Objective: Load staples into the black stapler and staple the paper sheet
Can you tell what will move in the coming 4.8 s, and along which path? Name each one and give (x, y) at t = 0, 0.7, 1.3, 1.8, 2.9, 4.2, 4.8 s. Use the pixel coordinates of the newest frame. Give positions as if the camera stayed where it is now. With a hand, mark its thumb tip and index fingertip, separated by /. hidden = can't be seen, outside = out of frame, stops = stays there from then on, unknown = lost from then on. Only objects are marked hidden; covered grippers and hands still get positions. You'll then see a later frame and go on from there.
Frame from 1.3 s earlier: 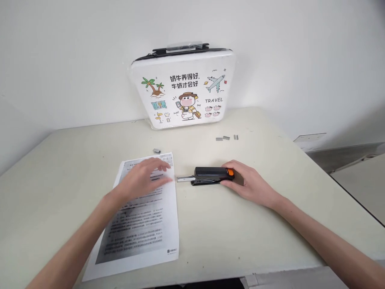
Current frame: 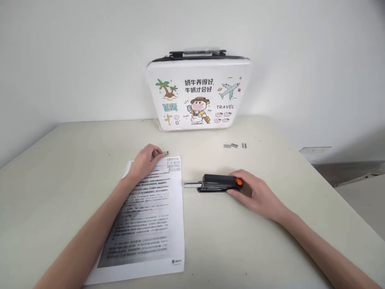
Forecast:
printed paper sheet: (146, 215) (146, 215) (146, 215) (146, 215) (146, 215) (170, 241) (181, 243)
silver staple strip: (164, 153) (161, 153) (191, 182) hidden hidden hidden hidden
left hand: (163, 153)/(160, 154) (165, 153)/(161, 150) (188, 183)/(191, 184) (190, 182)/(191, 183) (211, 196)/(206, 187) (173, 175)/(169, 172) (191, 217)/(199, 201)
right hand: (231, 189)/(229, 183) (232, 188)/(231, 183) (232, 188)/(231, 183) (232, 189)/(231, 183) (232, 188)/(228, 183) (231, 192)/(228, 186) (231, 180)/(227, 175)

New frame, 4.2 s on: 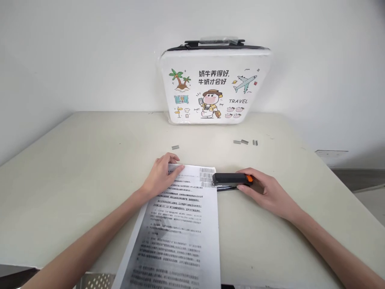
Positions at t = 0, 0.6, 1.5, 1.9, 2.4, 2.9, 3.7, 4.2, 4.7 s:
black stapler with orange button: (231, 181) (229, 181) (210, 180) (210, 182) (207, 182) (237, 175) (255, 167) (285, 181) (343, 221)
printed paper sheet: (177, 227) (188, 229) (190, 227) (191, 226) (191, 226) (191, 226) (180, 217) (223, 215) (324, 205)
left hand: (182, 166)/(177, 163) (199, 206)/(207, 192) (207, 224)/(217, 201) unknown
right hand: (240, 185)/(237, 180) (241, 173)/(237, 169) (210, 167)/(205, 166) (210, 169)/(206, 166) (210, 170)/(204, 165) (207, 172)/(202, 167) (249, 170)/(252, 165) (271, 184)/(272, 174) (322, 217)/(311, 200)

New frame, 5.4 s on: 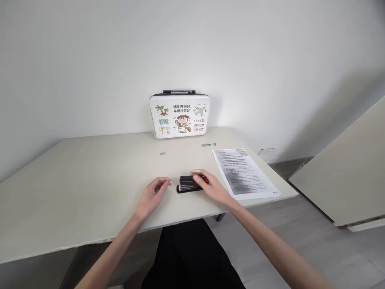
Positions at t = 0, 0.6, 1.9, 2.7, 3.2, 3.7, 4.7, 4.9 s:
black stapler with orange button: (191, 184) (192, 186) (189, 199) (159, 161) (152, 159) stops
silver staple strip: hidden hidden hidden (141, 203) (147, 203) (192, 163) (206, 148) (206, 148)
left hand: (169, 181)/(170, 183) (151, 183)/(158, 184) (160, 195)/(164, 185) (142, 190)/(144, 186) (140, 187)/(153, 181) (146, 199)/(150, 196) (142, 201)/(146, 202) (143, 200)/(146, 202)
right hand: (195, 177)/(191, 174) (206, 177)/(199, 173) (195, 199)/(194, 195) (159, 163)/(163, 159) (150, 205)/(148, 195) (193, 164)/(192, 164) (250, 173)/(248, 164) (255, 173)/(251, 163)

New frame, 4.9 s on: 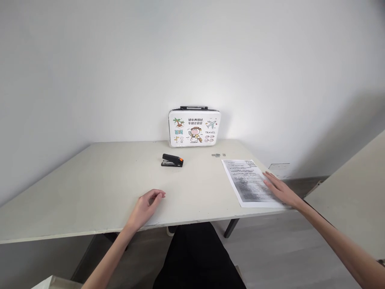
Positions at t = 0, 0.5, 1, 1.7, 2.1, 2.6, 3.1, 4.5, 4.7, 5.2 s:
black stapler with orange button: (172, 161) (172, 161) (172, 161) (172, 161) (170, 158) (191, 163) (220, 182) stops
printed paper sheet: (251, 181) (250, 181) (239, 185) (181, 200) (167, 205) (171, 198) stops
left hand: (163, 194)/(165, 198) (164, 195)/(166, 197) (184, 175)/(182, 171) (169, 184)/(167, 175) (157, 189)/(155, 180) (157, 190)/(156, 180) (167, 173)/(168, 167) (211, 180)/(209, 178) (214, 187)/(211, 184) (197, 181)/(197, 179)
right hand: (266, 182)/(262, 173) (260, 188)/(257, 177) (251, 190)/(247, 179) (193, 201)/(193, 188) (182, 165)/(182, 155) (197, 165)/(198, 163) (228, 184)/(225, 180) (234, 175)/(227, 180) stops

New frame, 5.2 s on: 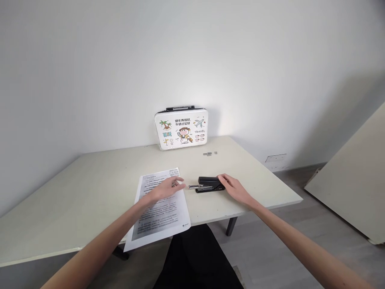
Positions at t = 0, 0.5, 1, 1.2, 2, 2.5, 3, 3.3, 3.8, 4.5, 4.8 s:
left hand: (185, 185)/(185, 183) (184, 184)/(185, 180) (182, 177)/(184, 175) (187, 180)/(188, 174) (156, 186)/(154, 181) (144, 189)/(142, 186) (145, 192)/(146, 189) (176, 198)/(179, 190) (200, 202)/(192, 181) (194, 192)/(189, 175) (162, 175)/(161, 175)
right hand: (221, 176)/(218, 183) (220, 176)/(218, 183) (213, 182)/(212, 178) (192, 188)/(193, 184) (197, 185)/(196, 186) (196, 186)/(198, 188) (196, 188)/(195, 184) (218, 172)/(213, 174) (218, 176)/(213, 177) (209, 186)/(210, 178) (203, 188)/(203, 183)

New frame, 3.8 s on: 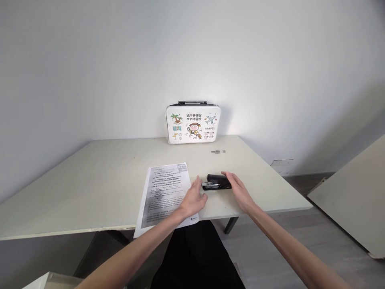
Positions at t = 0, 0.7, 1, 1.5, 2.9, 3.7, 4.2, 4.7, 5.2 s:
printed paper sheet: (167, 196) (167, 196) (168, 196) (171, 218) (192, 219) stops
left hand: (208, 197)/(200, 176) (201, 187)/(198, 170) (170, 167)/(168, 167) (178, 179)/(176, 177) (192, 183)/(190, 176) stops
right hand: (228, 173)/(221, 174) (218, 182)/(219, 175) (212, 183)/(212, 178) (209, 184)/(207, 178) (197, 167)/(202, 177) stops

